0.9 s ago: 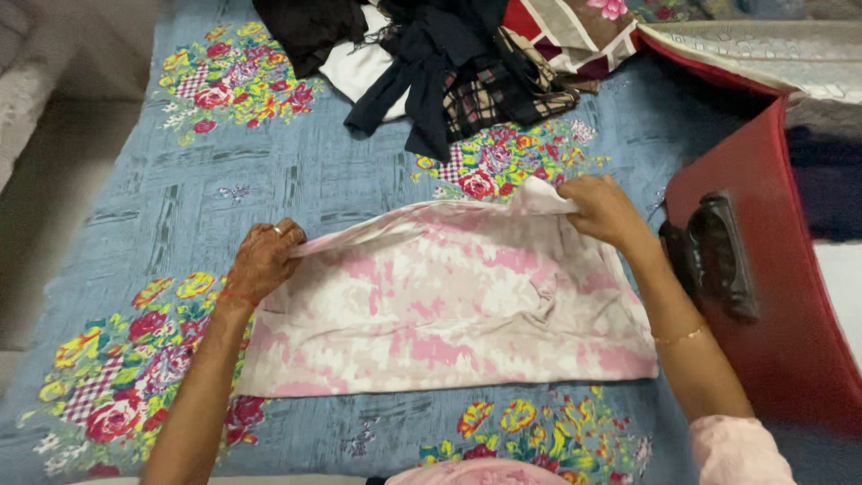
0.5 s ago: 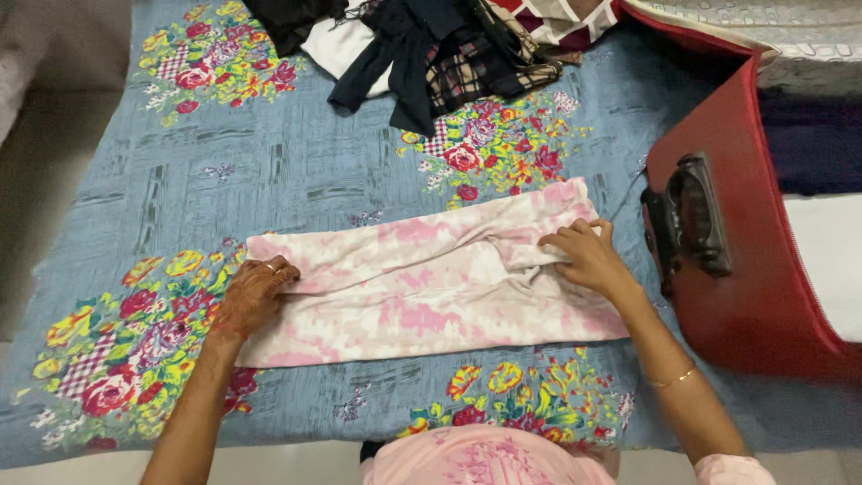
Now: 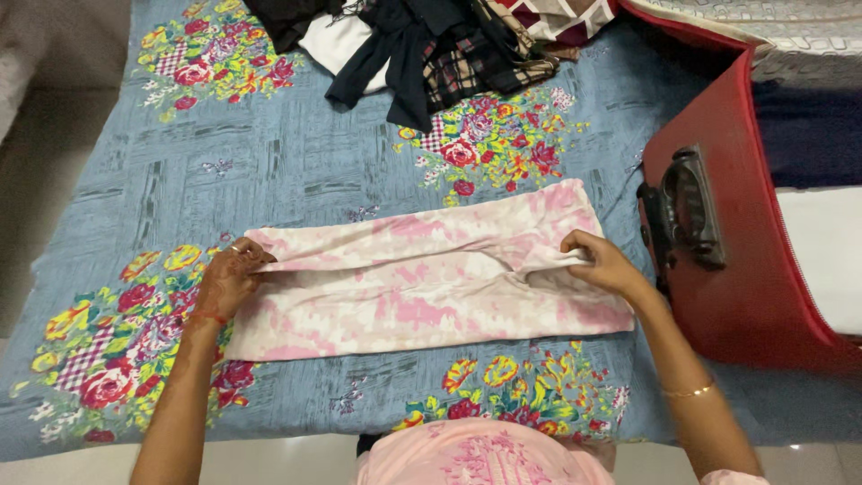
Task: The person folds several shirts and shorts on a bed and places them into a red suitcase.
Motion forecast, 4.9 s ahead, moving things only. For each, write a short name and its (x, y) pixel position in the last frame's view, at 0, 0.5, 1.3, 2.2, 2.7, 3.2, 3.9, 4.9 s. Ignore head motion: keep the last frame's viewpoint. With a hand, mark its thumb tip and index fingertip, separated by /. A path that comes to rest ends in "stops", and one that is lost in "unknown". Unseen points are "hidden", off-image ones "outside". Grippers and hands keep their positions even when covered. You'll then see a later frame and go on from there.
pink and white tie-dye shirt: (431, 280) (437, 277) (438, 274) (435, 278) (442, 276) (468, 273) (485, 267) (483, 267)
left hand: (261, 278)/(271, 262) (292, 255)/(289, 244) (286, 214)/(283, 211) (260, 229)/(252, 227) (257, 223)/(248, 225) (331, 194)/(325, 169) (398, 224)/(414, 201) (352, 225)/(350, 212)
right hand: (570, 274)/(562, 253) (524, 271)/(527, 266) (451, 257)/(436, 250) (284, 393)/(261, 361) (286, 357)/(271, 313) (381, 393)/(370, 335) (443, 347)/(444, 319) (419, 269)/(420, 256)

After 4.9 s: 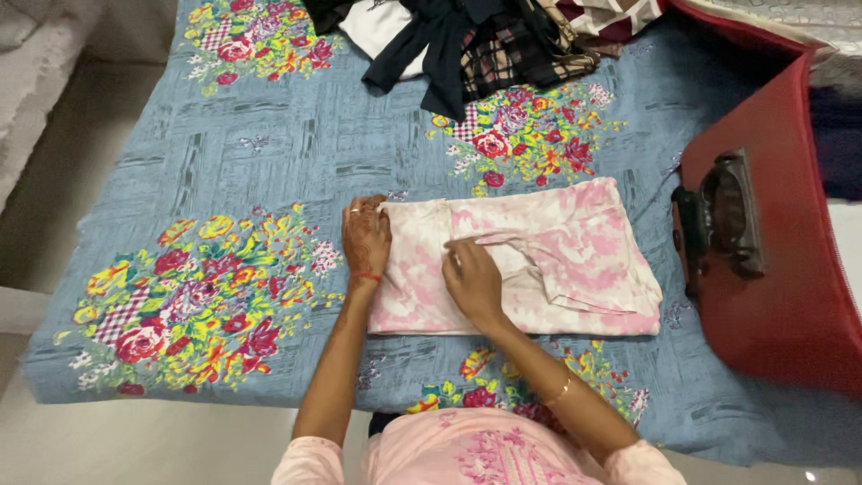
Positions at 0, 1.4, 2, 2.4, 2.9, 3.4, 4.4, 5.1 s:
pink and white tie-dye shirt: (512, 263) (511, 265) (509, 265) (543, 269) (554, 270) (557, 262) (554, 263) (543, 261)
left hand: (383, 212)/(382, 199) (388, 225)/(360, 209) (378, 203)/(375, 195) (431, 165)/(445, 172) (519, 202)/(522, 198) (524, 217)/(531, 192) (474, 225)/(438, 194) (449, 201)/(447, 186)
right hand: (447, 259)/(449, 247) (381, 340)/(385, 294) (377, 336)/(376, 329) (449, 320)/(449, 312) (548, 326)/(550, 318) (534, 295)/(534, 279) (464, 336)/(477, 289) (473, 326)/(457, 306)

